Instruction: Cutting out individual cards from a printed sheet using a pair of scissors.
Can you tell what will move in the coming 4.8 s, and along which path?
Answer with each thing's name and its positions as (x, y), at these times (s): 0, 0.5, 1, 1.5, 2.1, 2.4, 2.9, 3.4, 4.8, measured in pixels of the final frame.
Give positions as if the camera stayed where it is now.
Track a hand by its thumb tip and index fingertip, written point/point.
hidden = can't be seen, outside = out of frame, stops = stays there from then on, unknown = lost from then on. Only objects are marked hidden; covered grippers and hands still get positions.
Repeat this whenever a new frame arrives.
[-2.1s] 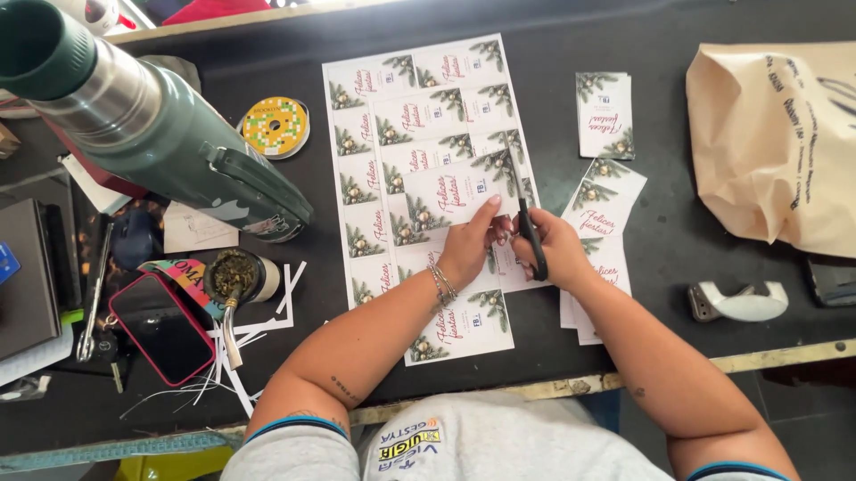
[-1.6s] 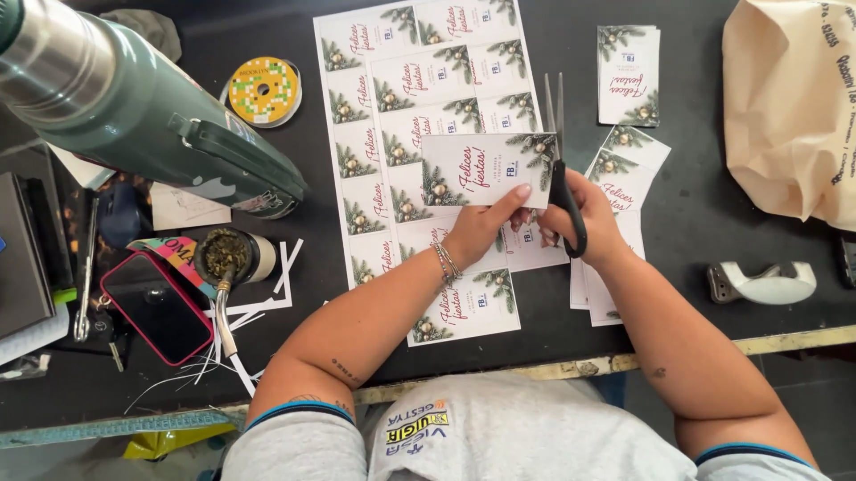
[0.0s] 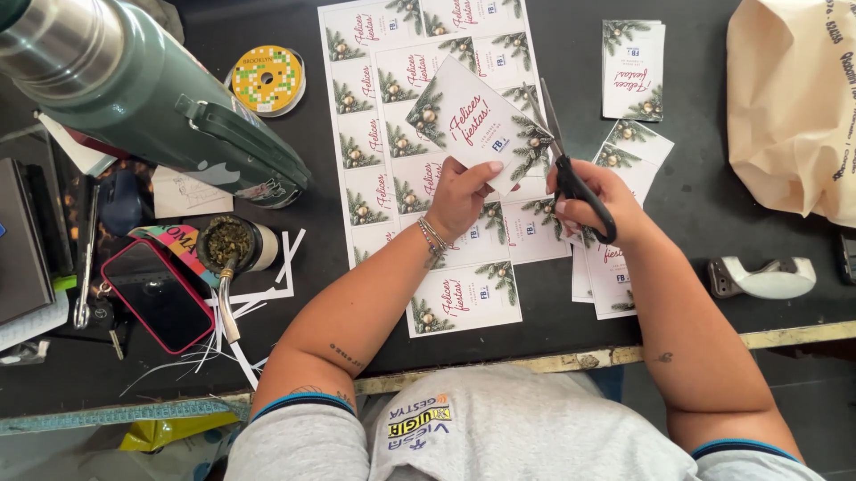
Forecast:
Felices fiestas greeting card: (477, 127) (481, 126) (478, 121) (476, 117) (477, 118) (477, 117) (477, 116) (476, 111) (495, 127)
left hand: (491, 173)/(486, 174) (501, 171)/(505, 157) (487, 172)/(490, 156) (485, 171)/(489, 155) (485, 169)/(489, 154) (485, 169)/(489, 153) (483, 168)/(488, 153) (484, 163)/(491, 153) (510, 159)/(474, 191)
right hand: (558, 209)/(550, 194) (569, 213)/(563, 201) (567, 215)/(563, 207) (564, 218)/(561, 210) (561, 218)/(559, 210) (561, 218)/(558, 210) (559, 215)/(555, 207) (555, 214)/(552, 205) (542, 204)/(544, 197)

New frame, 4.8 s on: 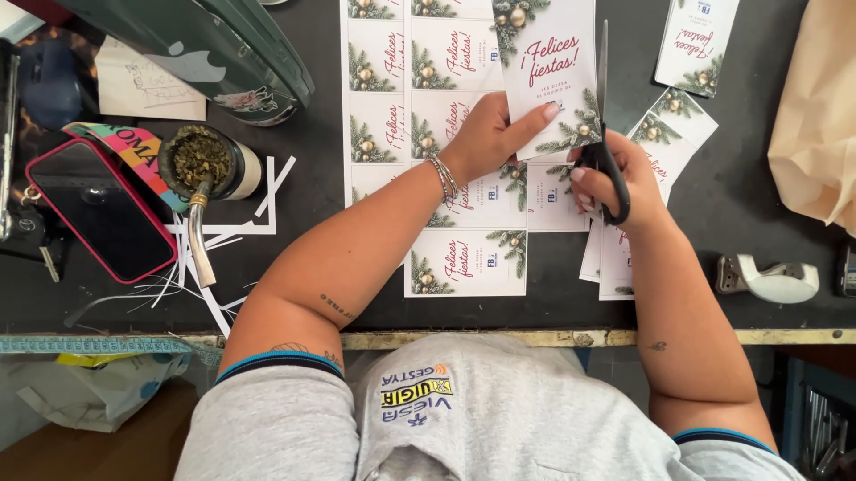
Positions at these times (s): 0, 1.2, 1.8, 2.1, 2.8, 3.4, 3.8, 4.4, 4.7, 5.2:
Felices fiestas greeting card: (548, 69) (549, 71) (548, 71) (548, 72) (541, 63) (541, 62) (542, 62) (542, 64) (544, 63) (562, 85)
left hand: (557, 113)/(506, 144) (547, 114)/(546, 136) (545, 114)/(546, 136) (546, 114)/(545, 137) (540, 106)/(539, 131) (542, 107)/(541, 133) (542, 105)/(541, 133) (554, 108)/(513, 139) (553, 110)/(512, 141) (551, 130)/(548, 151)

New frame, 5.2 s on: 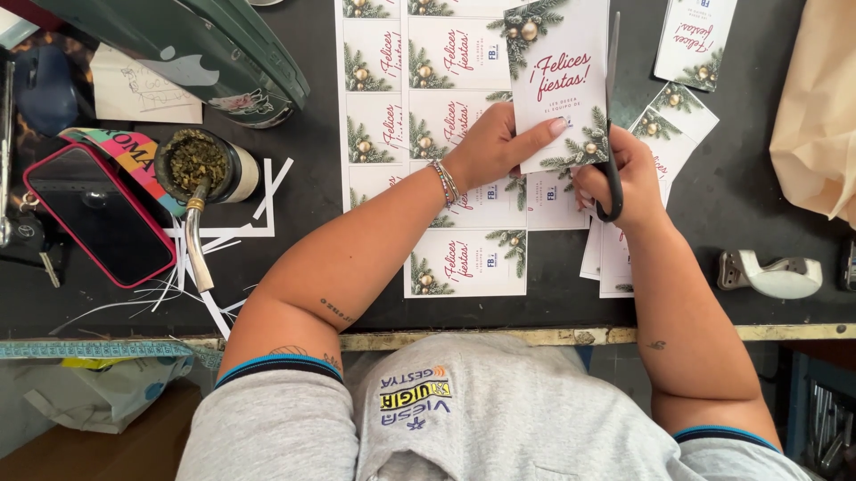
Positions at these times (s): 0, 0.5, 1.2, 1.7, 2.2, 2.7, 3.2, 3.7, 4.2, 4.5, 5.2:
black-handled scissors: (609, 126) (607, 125) (608, 125) (607, 125) (624, 118) (623, 119) (624, 116) (622, 116) (689, 82) (671, 97) outside
Felices fiestas greeting card: (559, 83) (559, 85) (560, 84) (559, 83) (577, 112) (579, 113) (581, 113) (578, 112) (584, 115) (578, 125) (789, 43)
left hand: (548, 128)/(546, 150) (550, 126)/(550, 147) (550, 126)/(551, 146) (548, 127)/(548, 148) (574, 157)/(563, 179) (565, 155)/(559, 174) (564, 156)/(559, 177) (564, 156)/(557, 177) (569, 155)/(559, 177) (565, 167)/(547, 181) (584, 162)/(555, 189)
right hand: (576, 167)/(580, 159) (576, 168)/(583, 162) (575, 165)/(582, 160) (574, 163)/(583, 160) (573, 159)/(587, 154) (568, 156)/(587, 150) (567, 156)/(584, 143) (560, 157)/(580, 145) (636, 113)/(638, 113) (592, 146)/(624, 128) (772, 79)/(806, 97)

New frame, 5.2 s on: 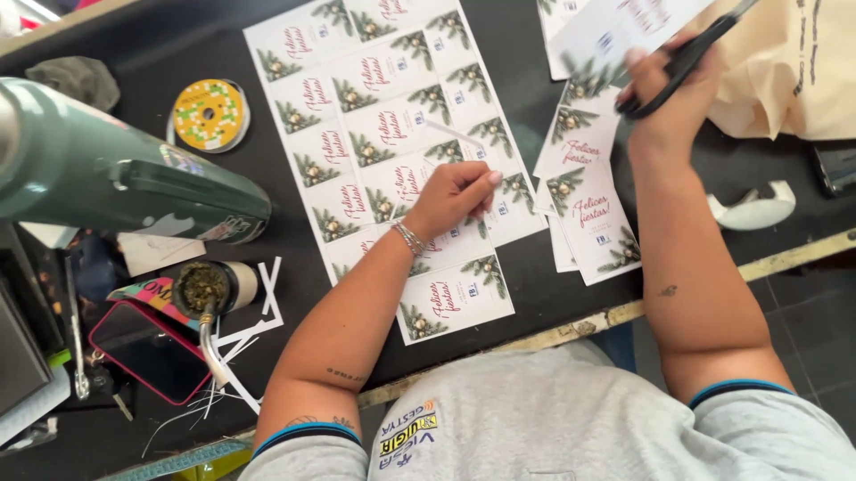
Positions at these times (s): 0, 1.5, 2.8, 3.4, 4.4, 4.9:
black-handled scissors: (720, 27) (706, 30) (630, 39) (624, 43) (581, 76) (668, 43)
Felices fiestas greeting card: (629, 20) (581, 19) (560, 22) stops
Felices fiestas greeting card: (597, 222) (597, 222) (597, 218) (592, 214) (495, 159) (544, 54)
Felices fiestas greeting card: (578, 134) (578, 134) (578, 134) (578, 140) (575, 201) (575, 201)
left hand: (497, 176)/(487, 206) (552, 16)/outside (596, 258)/(603, 187) (575, 236)/(608, 174) (511, 133)/(514, 90) (494, 138)/(498, 119)
right hand: (635, 49)/(671, 52) (639, 56)/(658, 64) (577, 78)/(593, 74) (575, 79)/(588, 74) (542, 140)/(555, 113) (597, 70)/(621, 63)

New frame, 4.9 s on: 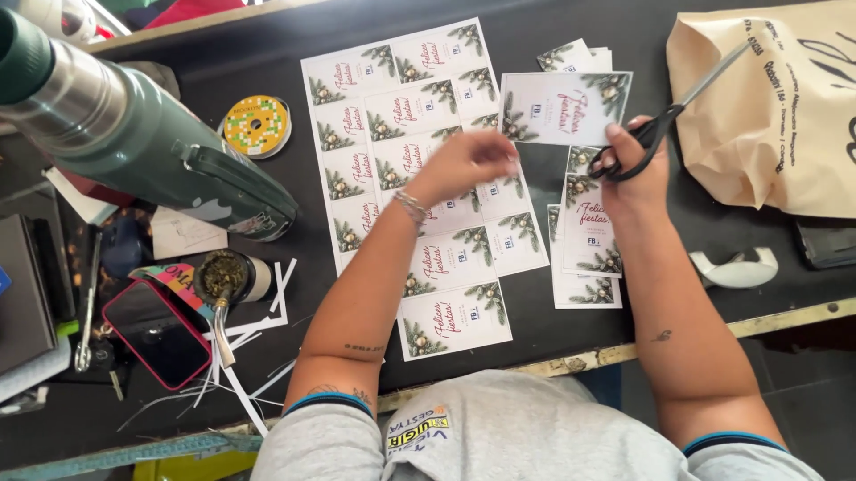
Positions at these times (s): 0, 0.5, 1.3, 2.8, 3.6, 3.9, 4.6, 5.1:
black-handled scissors: (673, 111) (621, 122) (549, 160) (557, 156) stops
Felices fiestas greeting card: (564, 108) (509, 147) (460, 111) (484, 124) stops
left hand: (515, 170)/(520, 155) (547, 181)/(531, 208) (517, 125)/(533, 154) (536, 140)/(542, 168) stops
right hand: (610, 126)/(631, 124) (560, 155)/(583, 147) (528, 207)/(524, 193) (530, 206)/(530, 190) (532, 202)/(531, 191) stops

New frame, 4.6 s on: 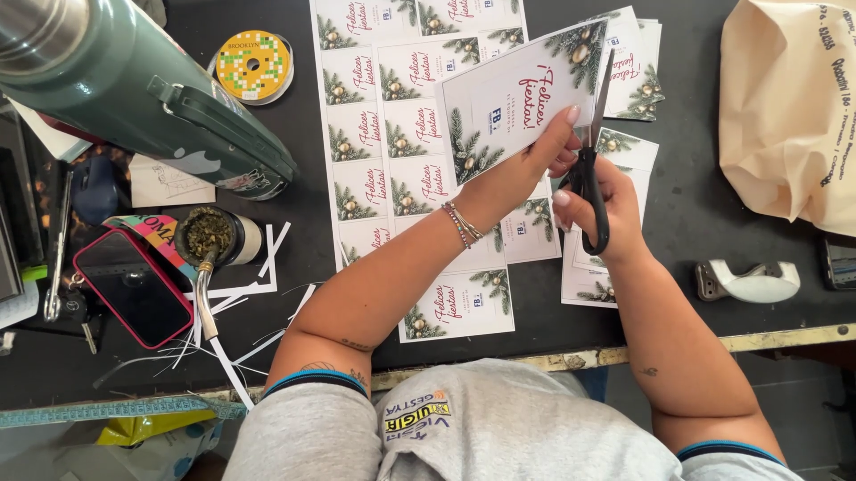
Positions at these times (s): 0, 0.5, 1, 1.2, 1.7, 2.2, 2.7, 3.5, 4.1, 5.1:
black-handled scissors: (591, 142) (592, 142) (592, 142) (592, 142) (592, 142) (590, 143) (589, 143) (624, 146) (623, 146) (680, 144)
Felices fiestas greeting card: (523, 99) (525, 100) (526, 100) (527, 100) (525, 99) (526, 100) (519, 100) (555, 131) (555, 131) (559, 97)
left hand: (579, 127)/(579, 158) (580, 129)/(580, 161) (582, 130)/(579, 161) (581, 129)/(579, 160) (581, 131)/(577, 158) (584, 129)/(578, 153) (577, 135)/(573, 153) (608, 144)/(597, 158) (611, 147)/(600, 155) (568, 150)/(552, 118)
right hand: (554, 193)/(556, 179) (556, 188)/(557, 180) (556, 188)/(558, 183) (555, 187)/(559, 183) (554, 187)/(558, 183) (555, 189)/(558, 182) (554, 190)/(556, 183) (578, 173)/(590, 182) (573, 170)/(589, 183) (600, 159)/(624, 153)

